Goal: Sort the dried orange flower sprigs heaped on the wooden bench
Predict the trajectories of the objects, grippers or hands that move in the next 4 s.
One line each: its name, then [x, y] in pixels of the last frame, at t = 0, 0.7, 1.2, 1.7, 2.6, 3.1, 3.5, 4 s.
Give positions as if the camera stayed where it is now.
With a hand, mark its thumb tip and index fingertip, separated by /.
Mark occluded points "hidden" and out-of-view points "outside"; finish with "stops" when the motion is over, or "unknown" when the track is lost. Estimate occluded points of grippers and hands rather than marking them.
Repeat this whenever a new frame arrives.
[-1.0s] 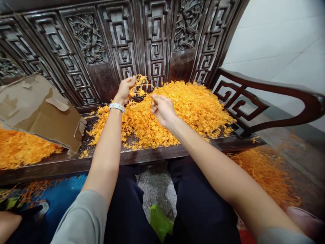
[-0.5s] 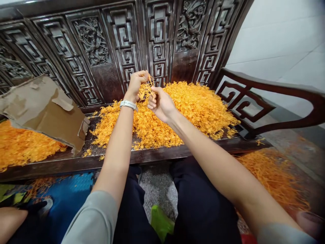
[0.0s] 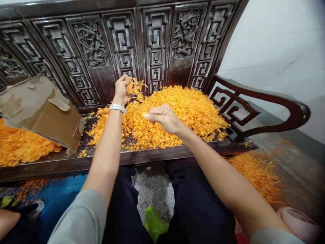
branching orange flower sprig: [136, 88] [155, 119] [131, 108] [134, 107] [142, 103] [148, 101] [141, 112] [143, 125]
left hand: [136, 78]/[130, 84] [151, 109]/[148, 118] [128, 101]/[124, 111] [132, 101]/[131, 111] unknown
right hand: [144, 112]/[157, 121] [151, 117]/[153, 120] [162, 111]/[163, 117] [146, 147]/[160, 147] [166, 114]/[161, 116] [148, 107]/[153, 115] [171, 101]/[175, 107] [166, 98]/[163, 103]

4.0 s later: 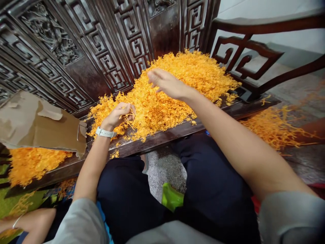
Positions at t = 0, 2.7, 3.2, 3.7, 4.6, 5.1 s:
branching orange flower sprig: [129, 115] [145, 101] [137, 109] [120, 116] [144, 108] [127, 114]
left hand: [133, 105]/[130, 116] [143, 96]/[136, 111] [137, 98]/[132, 116] [114, 102]/[122, 120] [144, 98]/[142, 113] [116, 87]/[126, 112]
right hand: [144, 76]/[147, 82] [144, 61]/[144, 75] [158, 59]/[164, 68] [158, 60]/[166, 62] [159, 73]/[158, 83] [167, 52]/[162, 70]

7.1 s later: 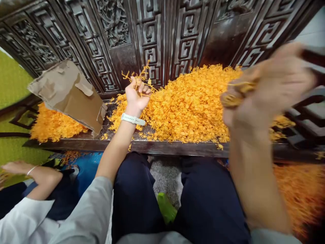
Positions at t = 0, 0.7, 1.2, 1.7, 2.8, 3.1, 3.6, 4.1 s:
branching orange flower sprig: [141, 80] [167, 77] [195, 83] [163, 94] [153, 101] [162, 98] [162, 97] [172, 106]
left hand: [134, 68]/[140, 87] [159, 63]/[167, 82] [193, 61]/[195, 82] [159, 78]/[164, 90] [149, 89]/[152, 96] [156, 84]/[160, 93] [155, 84]/[158, 95] [172, 87]/[174, 97]

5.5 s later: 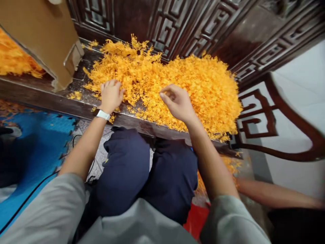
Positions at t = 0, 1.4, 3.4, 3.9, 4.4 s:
orange flower sprig with blossoms: hidden [171, 21] [133, 61] [131, 67] [165, 80]
right hand: [160, 95]/[161, 96] [161, 34]/[163, 43] [183, 70]/[178, 81] [153, 94]/[161, 93] [167, 81]/[172, 88]

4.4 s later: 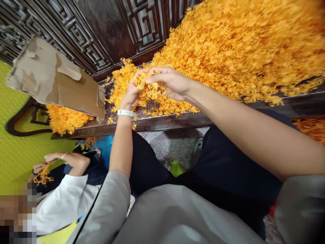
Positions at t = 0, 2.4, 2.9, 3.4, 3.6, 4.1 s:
orange flower sprig with blossoms: [142, 80] [105, 79] [126, 39] [163, 71] [112, 61] [151, 78]
right hand: [144, 80]/[153, 81] outside [177, 26]/[188, 31] [169, 57]/[180, 53] [193, 22]/[204, 31] [153, 70]/[157, 65]

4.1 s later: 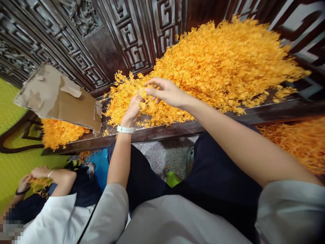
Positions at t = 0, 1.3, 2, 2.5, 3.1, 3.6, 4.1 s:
orange flower sprig with blossoms: [142, 97] [123, 103] [153, 106] [153, 108] [152, 109] [142, 98] [139, 102]
left hand: [144, 90]/[150, 94] [123, 91]/[119, 104] [155, 100]/[139, 113] unknown
right hand: [142, 92]/[145, 88] [213, 28]/[213, 40] [160, 58]/[166, 71] [208, 28]/[206, 36] [150, 78]/[148, 89] [182, 49]/[175, 65] [141, 81]/[145, 90]

